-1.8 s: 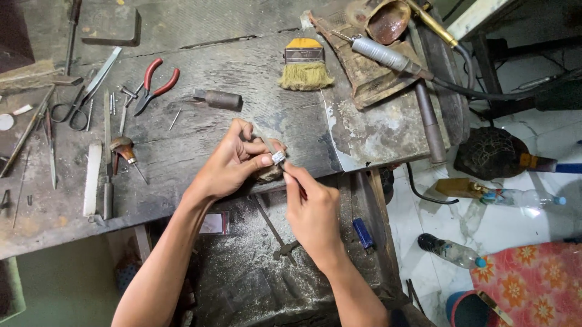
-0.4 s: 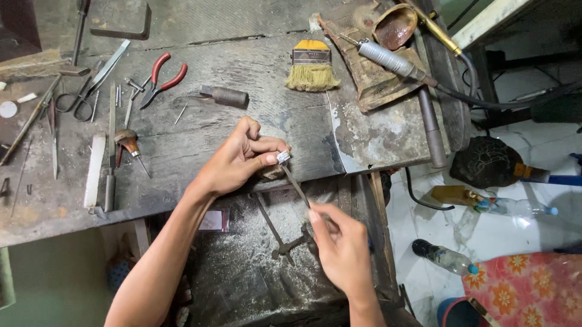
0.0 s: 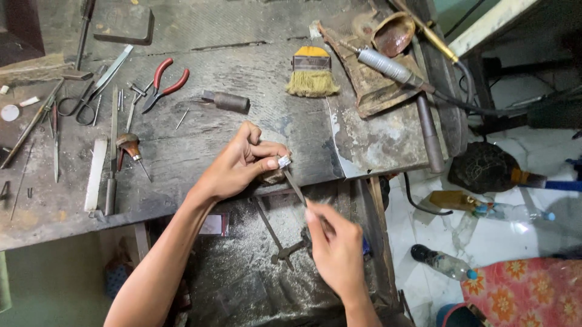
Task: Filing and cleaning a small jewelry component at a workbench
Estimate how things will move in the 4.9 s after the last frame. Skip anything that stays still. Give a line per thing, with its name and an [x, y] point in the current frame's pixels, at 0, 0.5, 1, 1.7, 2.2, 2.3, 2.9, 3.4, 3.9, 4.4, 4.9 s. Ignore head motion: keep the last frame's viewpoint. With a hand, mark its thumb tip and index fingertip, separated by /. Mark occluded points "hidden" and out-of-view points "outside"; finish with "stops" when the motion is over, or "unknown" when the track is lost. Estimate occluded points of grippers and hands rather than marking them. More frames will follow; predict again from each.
flat file with red handle: [301, 197] [301, 194] [294, 180] [304, 201] [294, 188] [286, 168] [299, 203] [299, 189] [291, 174] [286, 168] [313, 207]
left hand: [275, 161]/[251, 148] [276, 160]/[252, 148] [275, 160]/[253, 148] [275, 160]/[252, 149] [274, 160]/[251, 148] [277, 162]/[257, 148] [274, 163]/[255, 147] [275, 160]/[251, 148] [276, 161]/[253, 152] [281, 162]/[263, 148] [281, 162]/[281, 151]
right hand: [308, 216]/[304, 202] [306, 212]/[304, 201] [300, 195]/[297, 182] [310, 222]/[307, 208] [301, 206]/[294, 199] [295, 186]/[286, 182] [311, 225]/[299, 217] [305, 206]/[302, 194] [295, 189]/[292, 176] [295, 176]/[288, 171] [324, 232]/[323, 214]

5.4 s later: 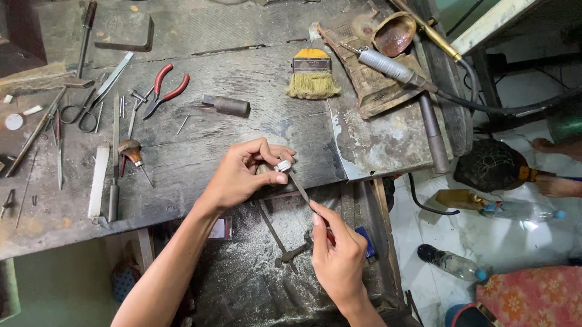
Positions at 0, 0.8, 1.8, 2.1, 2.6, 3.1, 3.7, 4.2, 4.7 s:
flat file with red handle: [306, 197] [299, 183] [300, 187] [291, 172] [294, 185] [287, 163] [302, 185] [292, 174] [306, 198]
left hand: [288, 179]/[269, 167] [281, 173]/[265, 141] [283, 172]/[256, 149] [281, 171]/[261, 143] [279, 173]/[258, 144] [279, 167]/[259, 141] [282, 169]/[260, 144] [280, 165]/[261, 136] [279, 163]/[257, 145]
right hand: [317, 218]/[313, 204] [306, 200]/[303, 185] [312, 209]/[306, 196] [306, 187]/[293, 175] [307, 212]/[297, 196] [300, 178]/[289, 169] [316, 208]/[306, 198] [306, 198]/[295, 186] [315, 222]/[310, 207]

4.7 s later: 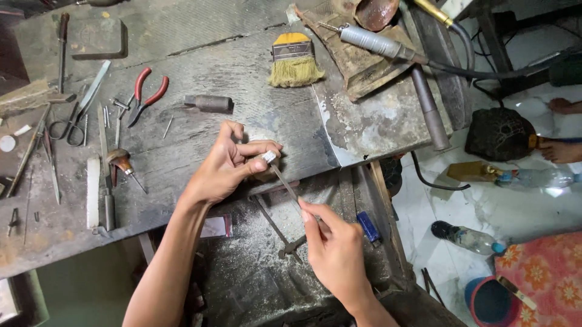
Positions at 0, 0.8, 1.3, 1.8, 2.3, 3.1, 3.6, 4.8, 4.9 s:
flat file with red handle: [293, 194] [286, 183] [270, 159] [293, 192] [281, 173] [288, 186] [277, 164] [279, 176] [299, 201]
left hand: [263, 161]/[238, 145] [261, 162]/[236, 146] [262, 161]/[238, 142] [263, 161]/[239, 141] [266, 167]/[243, 146] [267, 160]/[268, 157] [266, 159]/[264, 160] [265, 161]/[261, 167] [267, 163]/[264, 162]
right hand: [304, 219]/[299, 203] [293, 200]/[285, 190] [282, 179]/[271, 169] [312, 221]/[300, 210] [295, 190]/[284, 182] [297, 206]/[291, 195] [282, 174]/[278, 160] [285, 193]/[278, 176] [311, 224]/[304, 210]

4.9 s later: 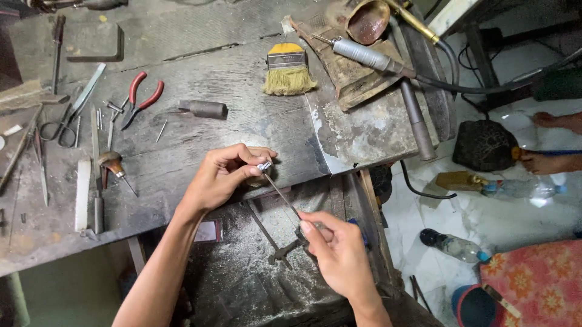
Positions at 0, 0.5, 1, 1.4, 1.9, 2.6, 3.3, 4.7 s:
flat file with red handle: [293, 208] [282, 187] [272, 174] [272, 168] [272, 183] [282, 194] [280, 187] [271, 180]
left hand: [262, 170]/[260, 169] [262, 169]/[261, 169] [262, 168]/[262, 161] [260, 164]/[263, 155] [256, 164]/[234, 119] [263, 170]/[272, 150] [258, 168]/[234, 136] [256, 169]/[233, 148]
right hand: [304, 231]/[297, 217] [289, 205]/[283, 190] [283, 192]/[273, 184] [280, 186]/[268, 176] [281, 211]/[273, 199] [292, 216]/[289, 200] [293, 211]/[283, 195] [280, 201]/[270, 191]

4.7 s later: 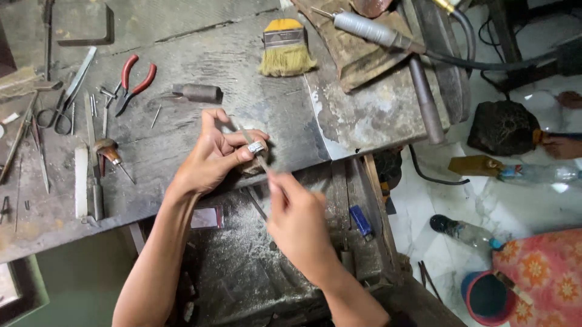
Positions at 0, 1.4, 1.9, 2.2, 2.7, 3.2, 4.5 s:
small silver ring: [256, 146] [258, 145] [259, 149] [257, 146] [259, 148] [258, 145] [219, 137]
flat file with red handle: [264, 164] [274, 176] [263, 156] [263, 154] [276, 182] [274, 176] [301, 168]
left hand: [249, 152]/[225, 131] [251, 152]/[227, 132] [252, 153]/[227, 138] [250, 151]/[227, 136] [253, 153]/[230, 135] [254, 151]/[230, 135] [208, 136]/[208, 145]
right hand: [273, 186]/[263, 176] [281, 200]/[277, 187] [269, 181]/[265, 163] [267, 175]/[264, 160] [291, 212]/[281, 200] [286, 197]/[277, 193] [314, 185]/[312, 175]

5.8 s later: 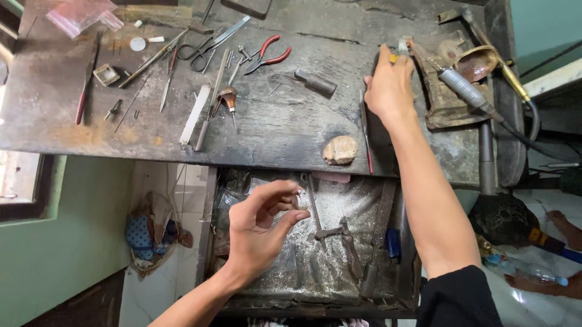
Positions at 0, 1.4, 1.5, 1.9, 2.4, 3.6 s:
small silver ring: [298, 198] [308, 208] [316, 211] [286, 203] [307, 204] [300, 194]
yellow paintbrush: [394, 59] [461, 199] [359, 219] [361, 206] [336, 206] [404, 145]
left hand: [306, 216]/[293, 186] [307, 216]/[299, 187] [320, 221]/[318, 197] [298, 205]/[294, 205] [311, 222]/[310, 202] [301, 204]/[301, 186]
right hand: [367, 79]/[387, 45] [456, 218]/[516, 214] [364, 236]/[374, 216] [362, 215]/[385, 198] [344, 216]/[360, 196] [411, 163]/[441, 137]

